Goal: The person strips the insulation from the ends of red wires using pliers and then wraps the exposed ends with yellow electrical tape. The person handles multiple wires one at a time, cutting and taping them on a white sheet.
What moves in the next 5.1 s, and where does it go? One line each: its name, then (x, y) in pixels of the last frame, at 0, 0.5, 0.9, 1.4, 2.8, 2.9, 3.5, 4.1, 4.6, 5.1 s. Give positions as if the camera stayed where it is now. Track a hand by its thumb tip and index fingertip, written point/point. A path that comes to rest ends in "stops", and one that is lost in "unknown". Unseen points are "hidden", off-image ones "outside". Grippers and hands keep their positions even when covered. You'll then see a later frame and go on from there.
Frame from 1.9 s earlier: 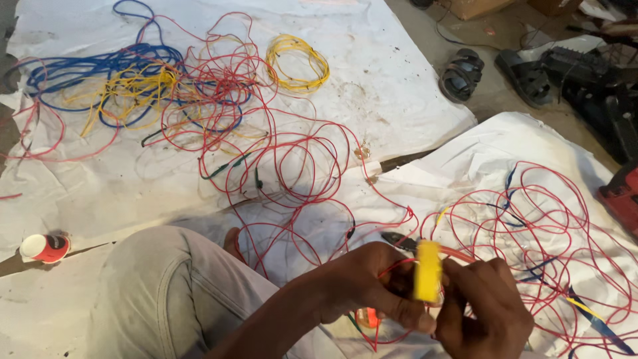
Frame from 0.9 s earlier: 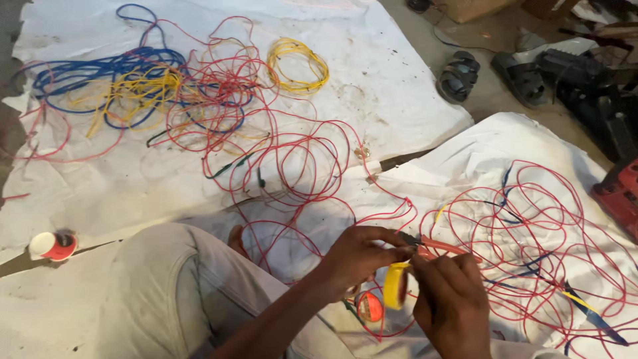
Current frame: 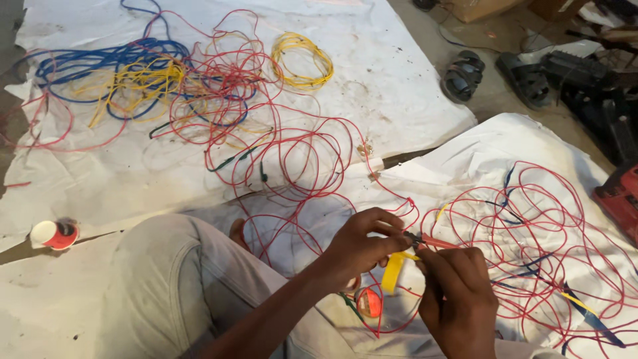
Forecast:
yellow electrical tape roll: (393, 273) (398, 227) (400, 273) (409, 250) (392, 273) (393, 256) (405, 230) (396, 298) (391, 229) (377, 286)
long red wire with taped joints: (417, 259) (417, 254) (412, 258) (424, 247) (405, 254) (408, 247) (413, 262) (408, 269) (410, 258) (396, 264)
left hand: (406, 241)/(400, 238) (403, 227)/(396, 243) (403, 233)/(395, 234) (411, 275)/(405, 270) (383, 223)/(368, 263) (377, 211)/(365, 264) (408, 251)/(400, 249) (394, 259)/(390, 278) (407, 243)/(402, 256) (389, 251)/(385, 261)
right hand: (430, 270)/(424, 248) (425, 259)/(421, 245) (423, 264)/(419, 248) (430, 254)/(430, 240) (418, 268)/(410, 251) (417, 267)/(412, 251) (422, 270)/(417, 251) (423, 278)/(414, 257) (421, 270)/(418, 250) (419, 279)/(405, 257)

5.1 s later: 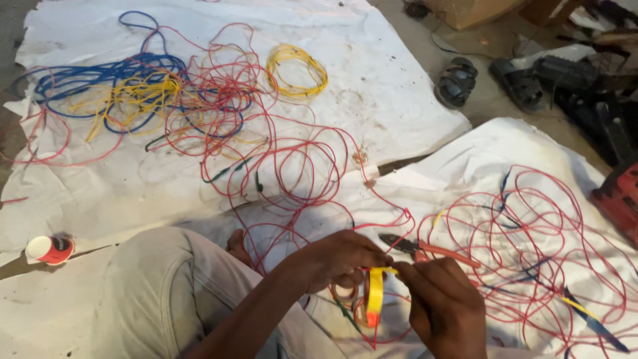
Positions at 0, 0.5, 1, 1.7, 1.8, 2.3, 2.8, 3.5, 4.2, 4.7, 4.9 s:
yellow electrical tape roll: (375, 292) (376, 242) (373, 256) (402, 255) (398, 249) (376, 248) (385, 265) (388, 288) (391, 291) (393, 307) (404, 275)
long red wire with taped joints: (393, 269) (398, 265) (392, 267) (418, 261) (420, 264) (398, 265) (400, 267) (406, 260) (415, 267) (416, 285) (419, 246)
left hand: (386, 257)/(383, 267) (379, 212)/(381, 250) (392, 248)/(370, 252) (411, 272)/(408, 248) (416, 274)/(408, 258) (384, 224)/(378, 245) (393, 255)/(386, 265) (415, 286)/(392, 301) (419, 297)/(394, 306) (420, 308)/(400, 315) (426, 273)/(410, 273)
right hand: (415, 284)/(400, 262) (413, 277)/(406, 258) (414, 285)/(399, 262) (428, 284)/(422, 254) (420, 282)/(417, 255) (412, 272)/(407, 261) (417, 278)/(411, 263) (426, 263)/(429, 240) (458, 250)/(464, 228) (445, 256)/(448, 238) (437, 258)/(437, 242)

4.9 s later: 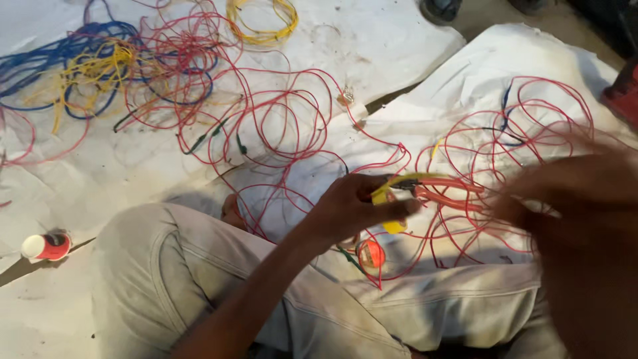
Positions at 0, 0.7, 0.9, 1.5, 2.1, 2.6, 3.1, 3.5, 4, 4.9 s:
yellow electrical tape roll: (391, 213) (378, 197) (395, 204) (391, 211) (391, 214) (394, 201) (385, 214) (390, 198) (419, 200) (396, 199)
long red wire with taped joints: (404, 179) (402, 194) (410, 186) (378, 191) (394, 189) (386, 181) (385, 196) (389, 181) (375, 189) (382, 184)
left hand: (411, 207)/(400, 210) (401, 214)/(371, 178) (391, 205)/(387, 186) (363, 199)/(359, 191) (379, 185)/(374, 180) (368, 181)/(367, 180) (370, 190)/(370, 189) (375, 181)/(364, 181) (358, 194)/(352, 189) (382, 187)/(370, 189)
right hand: (423, 189)/(423, 172) (389, 214)/(383, 211) (408, 201)/(399, 203) (409, 197)/(402, 219) (404, 209)/(401, 202) (399, 213)/(388, 203) (392, 237)/(382, 216) (392, 205)/(419, 201) (459, 200)/(435, 197) (389, 206)/(400, 202)

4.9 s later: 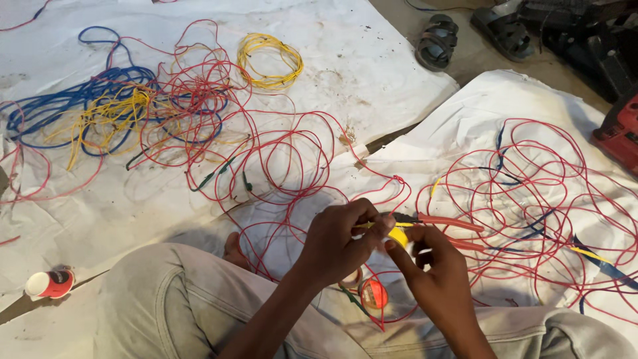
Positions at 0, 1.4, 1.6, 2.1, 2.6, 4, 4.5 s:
yellow electrical tape roll: (397, 237) (401, 234) (389, 226) (397, 243) (384, 250) (399, 248) (412, 269)
long red wire with taped joints: (384, 224) (377, 225) (380, 233) (381, 226) (373, 232) (369, 226) (385, 238)
left hand: (383, 227)/(372, 229) (361, 227)/(366, 223) (366, 238)/(371, 230) (380, 231)/(384, 223) (376, 240)/(376, 233) (386, 229)/(379, 231) (394, 243)/(392, 245)
right hand: (390, 245)/(401, 241) (444, 236)/(415, 230) (384, 267)/(397, 236) (400, 246)/(404, 246) (380, 275)/(391, 252) (430, 236)/(416, 268) (414, 237)/(405, 245)

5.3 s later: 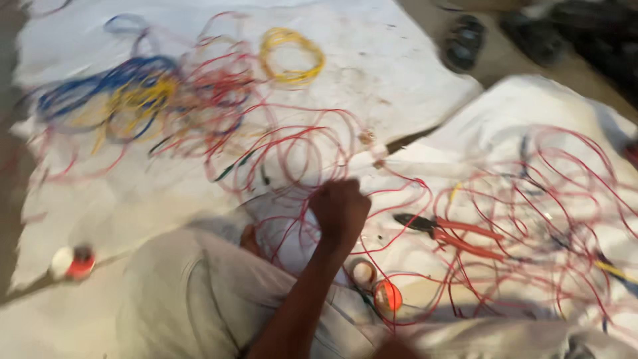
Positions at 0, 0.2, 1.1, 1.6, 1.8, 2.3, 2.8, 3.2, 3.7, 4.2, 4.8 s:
long red wire with taped joints: (361, 201) (393, 219) (436, 189) (398, 183) (401, 199) (430, 229) (406, 212) (403, 199) (414, 197) (428, 199) (432, 199)
left hand: (375, 203)/(368, 215) (392, 190)/(374, 208) (394, 193)/(398, 195) (361, 184)/(366, 184) (373, 205)/(385, 202) (413, 230)/(418, 226) (370, 199)/(380, 182) (383, 199)/(390, 198) (387, 193)/(395, 192) (313, 152)/(328, 140) (220, 126)/(224, 121)
right hand: (387, 286)/(384, 283) (412, 295)/(414, 283) (603, 222)/(593, 223) (560, 229)/(582, 216) (531, 220)/(561, 197) (490, 222)/(513, 201) (471, 233)/(473, 245) (437, 237)/(429, 240) (437, 230)/(428, 233) (450, 222)/(453, 216) (470, 217)/(470, 211)

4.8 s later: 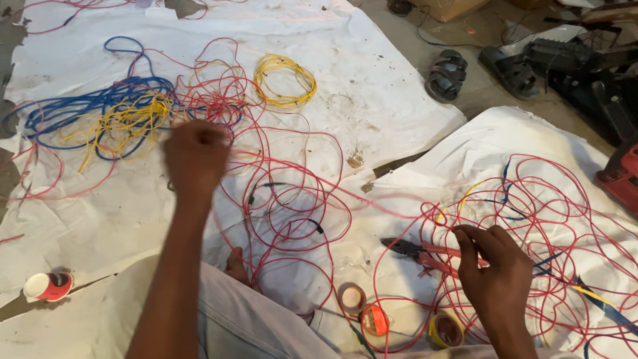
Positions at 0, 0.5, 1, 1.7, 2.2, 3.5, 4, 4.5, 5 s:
long red wire with taped joints: (424, 214) (420, 211) (399, 250) (413, 228) (410, 190) (426, 208) (422, 211) (439, 202) (424, 214)
left hand: (217, 139)/(221, 134) (390, 179)/(400, 173) (400, 228)/(427, 212) (261, 126)/(263, 121) (168, 104)/(167, 102) (417, 208)/(418, 207) (427, 224)/(429, 229) (393, 195)/(410, 182) (397, 208)/(407, 195)
right hand: (460, 233)/(460, 227) (445, 241)/(442, 235) (424, 263)/(419, 257) (467, 255)/(459, 248) (499, 242)/(494, 231) (459, 237)/(454, 235) (461, 237)/(450, 238) (479, 238)/(469, 238) (460, 243)/(456, 241)

